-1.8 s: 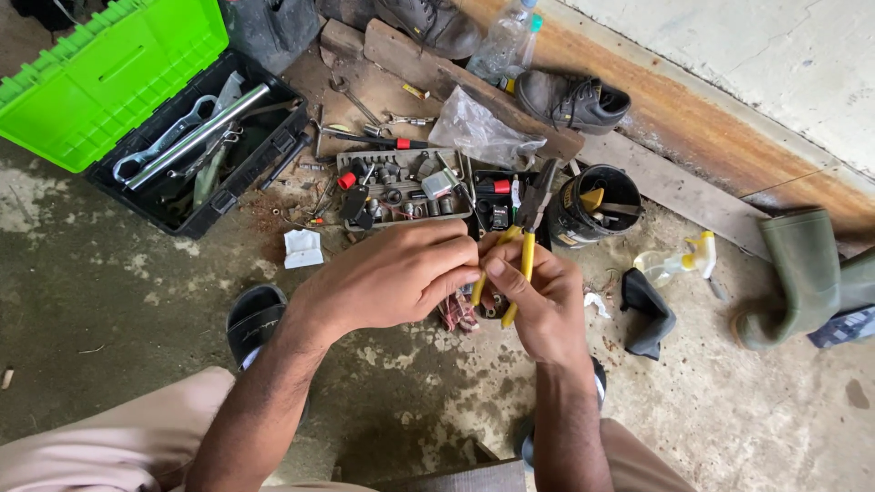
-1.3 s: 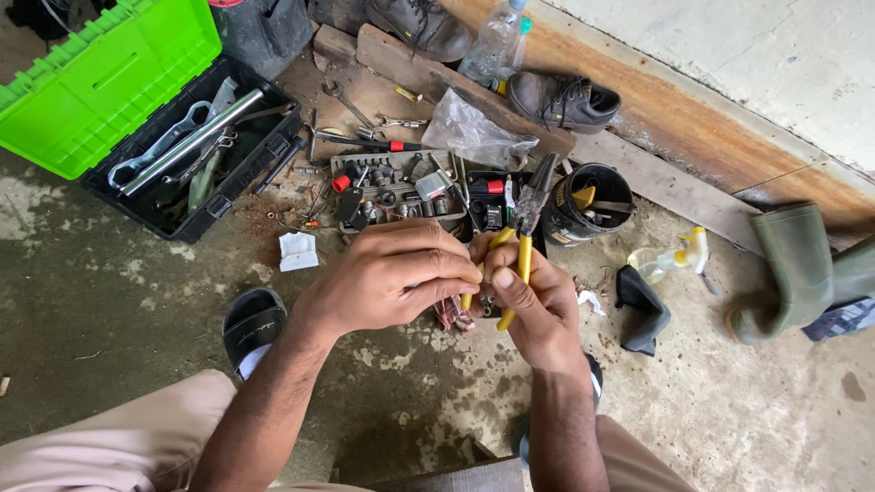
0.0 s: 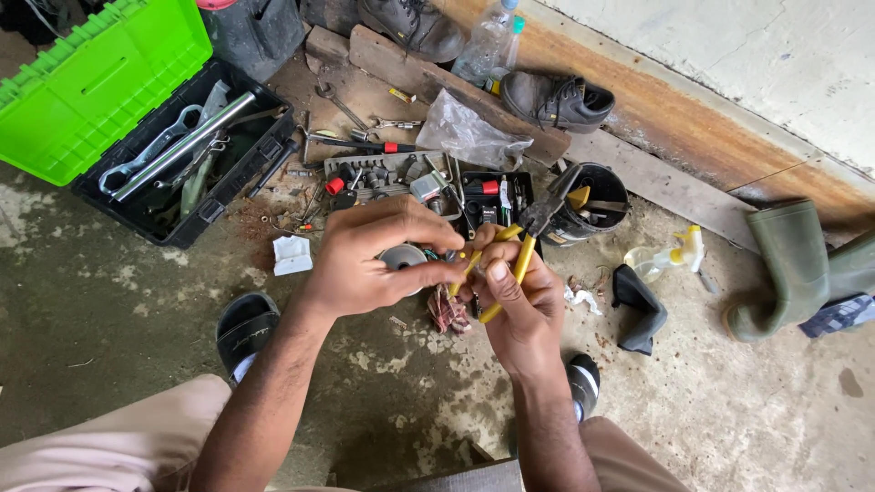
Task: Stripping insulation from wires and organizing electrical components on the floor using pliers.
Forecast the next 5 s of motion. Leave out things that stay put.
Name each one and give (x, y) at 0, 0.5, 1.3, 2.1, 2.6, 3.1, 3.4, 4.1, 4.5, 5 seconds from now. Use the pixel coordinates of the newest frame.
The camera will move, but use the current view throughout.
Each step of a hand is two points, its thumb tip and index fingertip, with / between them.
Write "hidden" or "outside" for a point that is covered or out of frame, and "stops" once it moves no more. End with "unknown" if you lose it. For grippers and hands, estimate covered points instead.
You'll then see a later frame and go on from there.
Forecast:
yellow-handled pliers: (522, 235) (527, 234) (515, 232) (523, 234) (511, 239) (518, 239) (542, 232) (533, 229) (524, 227) (522, 226)
short thin wire: (465, 262) (455, 243) (466, 259) (463, 246) (456, 248) (462, 250) (459, 250) (467, 251) (466, 251) (469, 261)
left hand: (463, 275)/(463, 245) (446, 241)/(454, 232) (459, 246)/(462, 240) (455, 241)/(461, 238) (452, 243)/(456, 239) (453, 245)/(461, 241) (456, 245)/(459, 240) (463, 249)/(465, 247) (461, 250)/(463, 246) (464, 258)/(465, 255)
right hand: (495, 263)/(487, 268) (496, 254)/(480, 258) (493, 251)/(477, 264) (493, 256)/(476, 250) (480, 261)/(465, 254) (484, 259)/(469, 251) (511, 245)/(493, 241) (502, 240)/(486, 237) (493, 242)/(477, 241) (492, 242)/(479, 240)

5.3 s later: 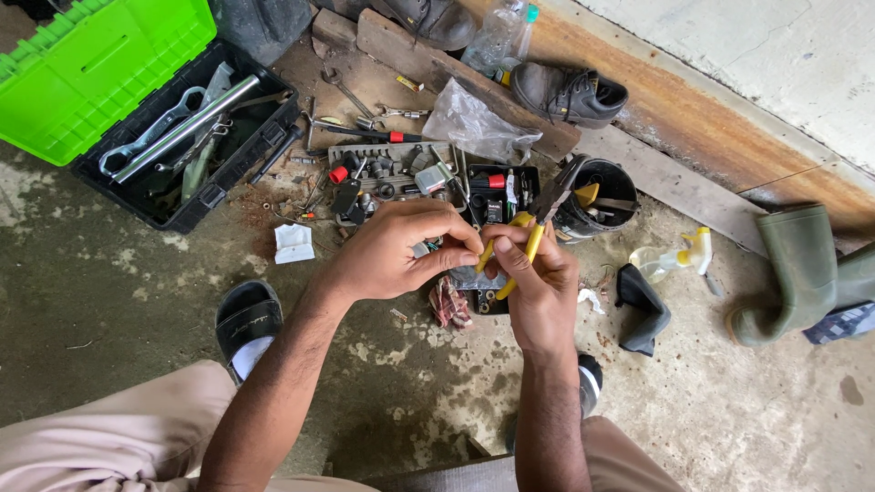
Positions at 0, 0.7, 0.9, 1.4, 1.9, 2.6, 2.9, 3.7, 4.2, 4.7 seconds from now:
yellow-handled pliers: (533, 223) (532, 224) (530, 226) (528, 226) (518, 227) (519, 228) (518, 229) (517, 225) stops
short thin wire: (481, 256) (482, 254) (480, 248) (469, 236) (470, 238) (471, 238) (472, 241) (468, 235) (467, 236) (459, 236)
left hand: (478, 255)/(482, 250) (479, 253)/(483, 250) (476, 247)/(483, 243) (464, 233)/(469, 230) (465, 236)/(469, 233) (466, 235)/(471, 231) (469, 237)/(474, 235) (462, 232)/(469, 228) (463, 234)/(467, 231) (448, 231)/(450, 225)
right hand: (501, 238)/(489, 234) (499, 239)/(487, 235) (499, 244)/(484, 239) (499, 243)/(480, 239) (486, 249)/(471, 246) (486, 249)/(473, 245) (486, 249)/(472, 247) (495, 244)/(473, 243) (493, 243)/(472, 235) (499, 240)/(478, 234)

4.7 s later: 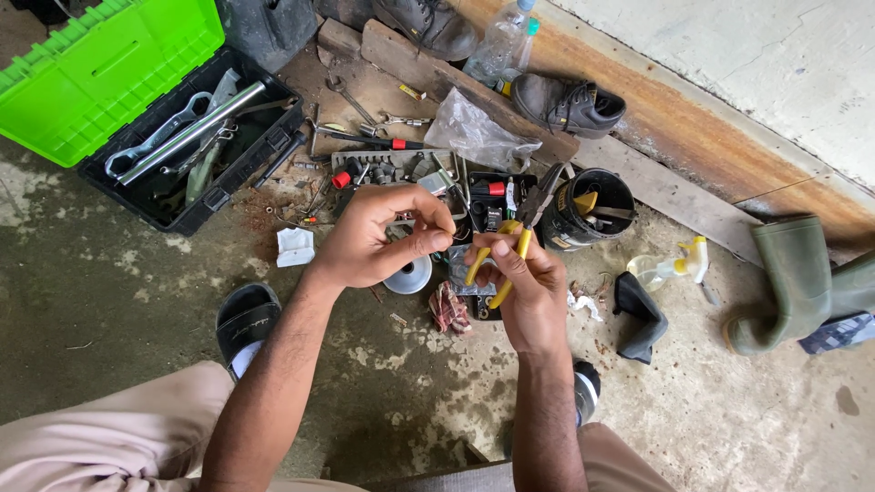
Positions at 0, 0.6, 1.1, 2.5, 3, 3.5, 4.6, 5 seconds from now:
yellow-handled pliers: (521, 228) (514, 230) (501, 224) (496, 226) (485, 229) (507, 225) (504, 269) (506, 271)
short thin wire: (461, 242) (477, 256) (474, 253) (471, 248) (466, 246) (466, 244) (496, 216) (496, 222)
left hand: (450, 237)/(452, 231) (474, 255)/(474, 250) (471, 250)/(469, 252) (471, 242)/(472, 245) (464, 243)/(465, 246) (465, 237)/(470, 236) (487, 212)/(491, 207) (486, 211)/(490, 208)
right hand: (499, 247)/(479, 241) (484, 248)/(478, 254) (477, 248)/(467, 245) (495, 244)/(469, 251) (497, 237)/(463, 251) (483, 252)/(474, 251) (494, 292)/(463, 304) (501, 293)/(482, 313)

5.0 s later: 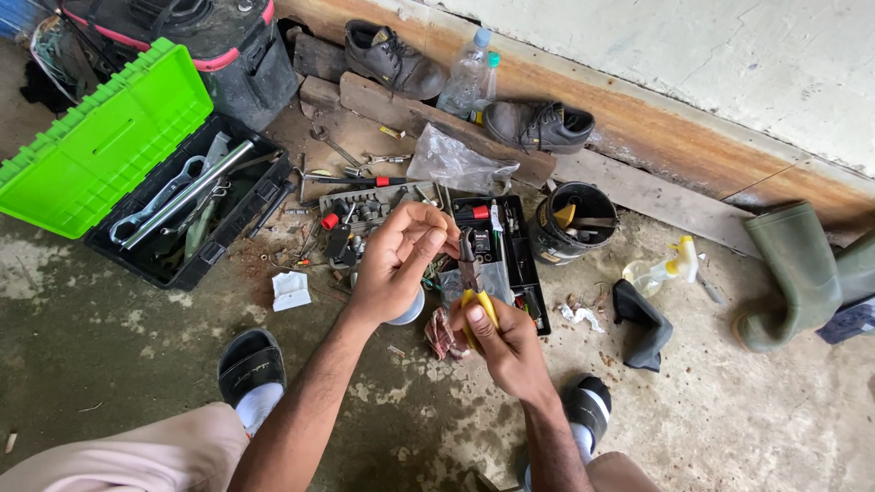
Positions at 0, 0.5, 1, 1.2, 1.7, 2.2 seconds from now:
yellow-handled pliers: (473, 290) (480, 288) (472, 290) (464, 293) (457, 317) (465, 308)
short thin wire: (453, 243) (452, 245) (446, 244) (441, 243) (424, 265) (429, 256)
left hand: (440, 235)/(446, 231) (444, 237)/(449, 230) (453, 255)/(452, 236) (445, 254)/(447, 239) (433, 280)/(431, 268) (433, 266)/(438, 258)
right hand: (469, 311)/(456, 333) (469, 302)/(460, 329) (443, 312)/(453, 318) (436, 307)/(449, 318) (432, 325)/(445, 326) (452, 313)/(445, 320)

